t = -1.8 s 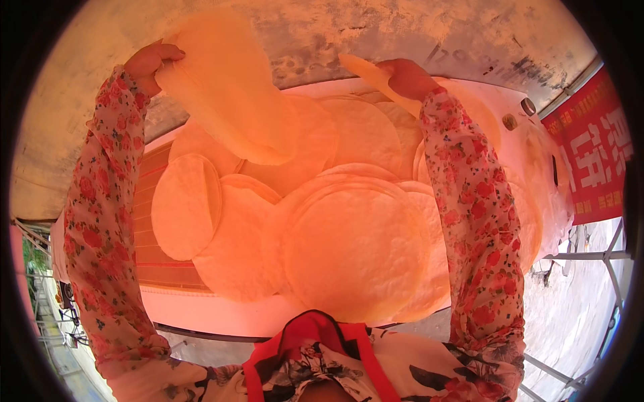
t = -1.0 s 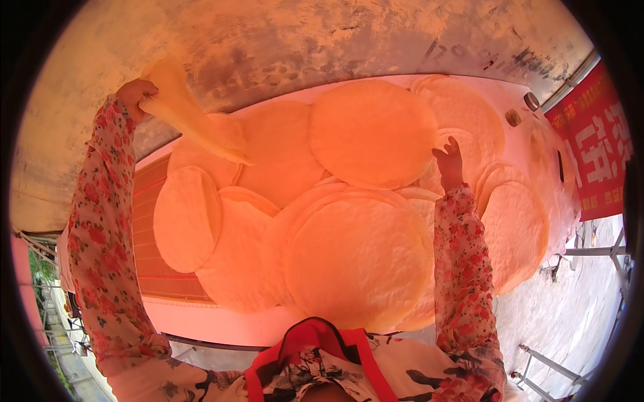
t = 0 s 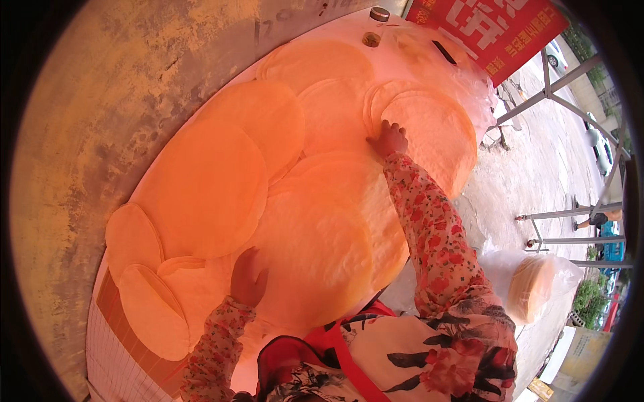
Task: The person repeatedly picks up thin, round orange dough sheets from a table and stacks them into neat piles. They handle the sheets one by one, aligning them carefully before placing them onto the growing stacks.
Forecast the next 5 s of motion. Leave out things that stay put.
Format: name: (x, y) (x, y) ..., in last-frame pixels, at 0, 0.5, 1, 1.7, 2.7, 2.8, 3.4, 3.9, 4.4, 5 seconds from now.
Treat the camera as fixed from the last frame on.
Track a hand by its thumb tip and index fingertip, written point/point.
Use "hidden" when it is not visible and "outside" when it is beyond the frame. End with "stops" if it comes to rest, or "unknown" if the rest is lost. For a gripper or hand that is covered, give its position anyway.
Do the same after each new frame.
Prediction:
stack of round orange dough sheets: (428, 136) (430, 135) (441, 82) (293, 112) (253, 167) (253, 167) (253, 167) (253, 167) (253, 167) hidden
thin stack of round orange dough sheets: (153, 312) (153, 312) (153, 312) (153, 312) (153, 312) (153, 312) (139, 343) (136, 349) (127, 139) (180, 168)
left hand: (265, 270)/(258, 250) (274, 312)/(265, 298) (264, 324)/(248, 315) (263, 313)/(245, 312) (176, 351)/(178, 349) (177, 344)/(179, 344) (169, 345)/(171, 345) (161, 347)/(161, 347) (139, 292)/(139, 294) (140, 287)/(138, 290)
right hand: (371, 140)/(385, 126) (382, 132)/(386, 115) (445, 71)/(438, 60) (368, 108)/(364, 100) (192, 303)/(192, 286) (191, 297)/(194, 280) (175, 288)/(181, 290) (160, 295)/(162, 291) (40, 189)/(44, 180) (145, 166)/(141, 160)

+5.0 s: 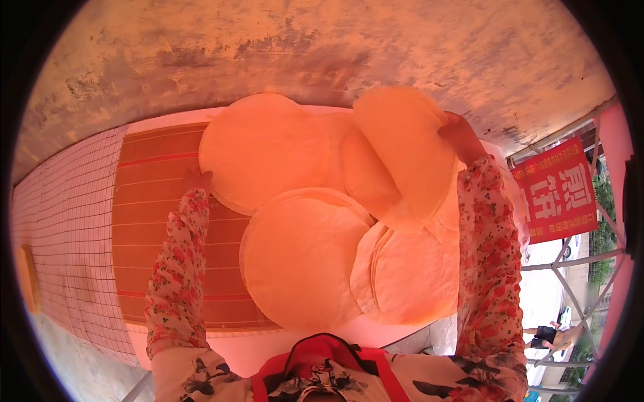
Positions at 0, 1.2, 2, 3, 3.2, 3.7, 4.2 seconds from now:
thin stack of round orange dough sheets: (408, 146) (448, 179) stops
thin stack of round orange dough sheets: (264, 151) (237, 153) (172, 151) (102, 211) (109, 208) (329, 74) (426, 214)
thin stack of round orange dough sheets: (304, 258) (304, 258) (304, 258) (396, 135) (404, 201) stops
left hand: (209, 172)/(195, 172) (185, 149)/(186, 148) (111, 111)/(113, 107) (71, 180)/(74, 174) (73, 164)/(77, 159) (305, 21)/(305, 16) (364, 288)/(377, 268)
right hand: (440, 132)/(429, 121) (378, 184)/(378, 167) (336, 210)/(339, 183) (402, 179)/(400, 167) (375, 256)/(373, 237) (412, 291)/(420, 276) (445, 287)/(448, 287)

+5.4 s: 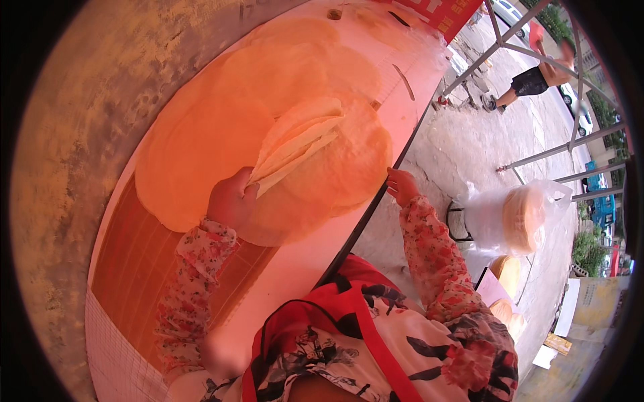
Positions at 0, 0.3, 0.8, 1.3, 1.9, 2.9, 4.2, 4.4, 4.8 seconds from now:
stack of large round orange dough sheets: (297, 146) (283, 114) (229, 76) (238, 34) (271, 104) (260, 90) stops
stack of wrinkled orange dough sheets: (354, 161) (354, 161) (354, 161) (354, 161) (359, 142) (361, 116) (337, 60) stops
thin creased orange dough sheet: hidden (267, 193) (267, 193) (267, 193) (267, 193) (296, 189) (325, 172) (329, 157) (346, 50)
left hand: (255, 187)/(254, 172) (239, 126)/(229, 125) (201, 15)/(214, 9) outside (232, 136)/(234, 137) (302, 159)/(298, 148) (294, 169)/(288, 175) (300, 138)/(295, 150) outside
right hand: (389, 168)/(391, 171) (381, 174)/(384, 177) (374, 178)/(373, 180) (375, 168)/(371, 160) (374, 174)/(371, 167) (386, 116)/(380, 106) (325, 93)/(313, 79) (341, 108)/(339, 92) (415, 91)/(387, 86)

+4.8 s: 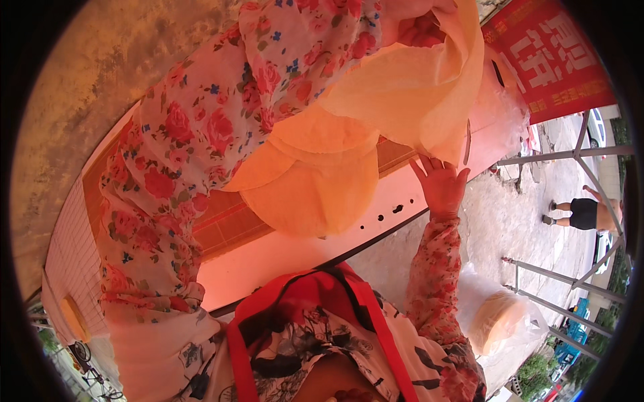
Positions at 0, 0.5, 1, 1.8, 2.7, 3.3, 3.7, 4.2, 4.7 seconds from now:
thin creased orange dough sheet: (418, 90) (315, 173) (340, 201) (331, 187) (365, 97) (300, 93) stops
thin flat wooden spatula: (468, 143) (468, 143) (468, 143) (468, 143) (468, 143) (468, 143) (468, 143) (468, 143) (453, 140)
left hand: (448, 8)/(451, 20) (254, 105)/(257, 106) (318, 172)/(325, 158) (270, 150)/(270, 128) (267, 163)/(267, 133) (299, 154)/(289, 126) (377, 150)/(370, 122) (396, 154)/(388, 127) (428, 153)/(416, 129)
right hand: (467, 165)/(442, 143) (388, 166)/(381, 165) (381, 194)/(377, 187) (407, 199)/(401, 183) (342, 178)/(341, 162) (428, 224)/(427, 216) (426, 222)/(424, 213) (455, 175)/(463, 162) (444, 179)/(442, 165)

